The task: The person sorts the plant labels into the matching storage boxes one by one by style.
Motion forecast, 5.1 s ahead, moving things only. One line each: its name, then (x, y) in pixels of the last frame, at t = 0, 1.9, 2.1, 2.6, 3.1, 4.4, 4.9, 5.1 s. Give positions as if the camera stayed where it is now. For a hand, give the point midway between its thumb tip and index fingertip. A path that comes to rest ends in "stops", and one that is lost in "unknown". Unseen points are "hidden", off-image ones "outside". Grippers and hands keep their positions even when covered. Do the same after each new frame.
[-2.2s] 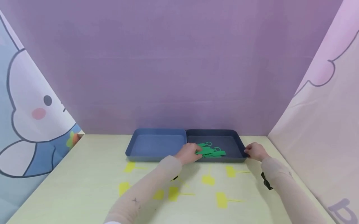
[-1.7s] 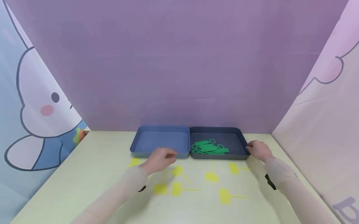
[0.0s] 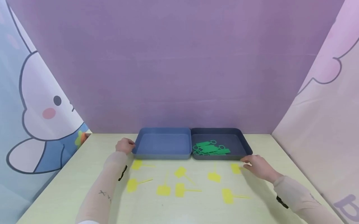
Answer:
yellow T-shaped plant label: (236, 169) (236, 168) (236, 168) (234, 165) (226, 161) (199, 149) (188, 145) hidden
right hand: (241, 165) (241, 171) (241, 171) (239, 168) (232, 163) (204, 150) (193, 146) unknown

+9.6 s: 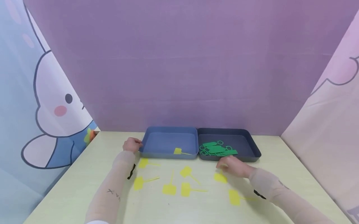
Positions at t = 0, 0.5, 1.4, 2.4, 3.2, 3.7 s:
yellow T-shaped plant label: (221, 178) (221, 178) (214, 172) (212, 167) (205, 159) (195, 149)
right hand: (219, 169) (221, 172) (221, 172) (221, 169) (213, 162) (203, 153)

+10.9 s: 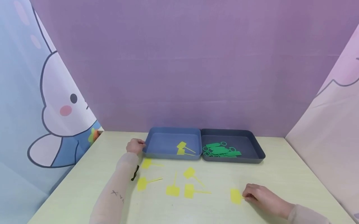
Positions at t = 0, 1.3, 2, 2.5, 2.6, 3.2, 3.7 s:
yellow T-shaped plant label: (236, 196) (219, 177) (212, 165) (205, 155) (203, 154) (192, 145) (185, 140)
right hand: (243, 199) (227, 180) (219, 168) (212, 159) (210, 157) (197, 148) (190, 144)

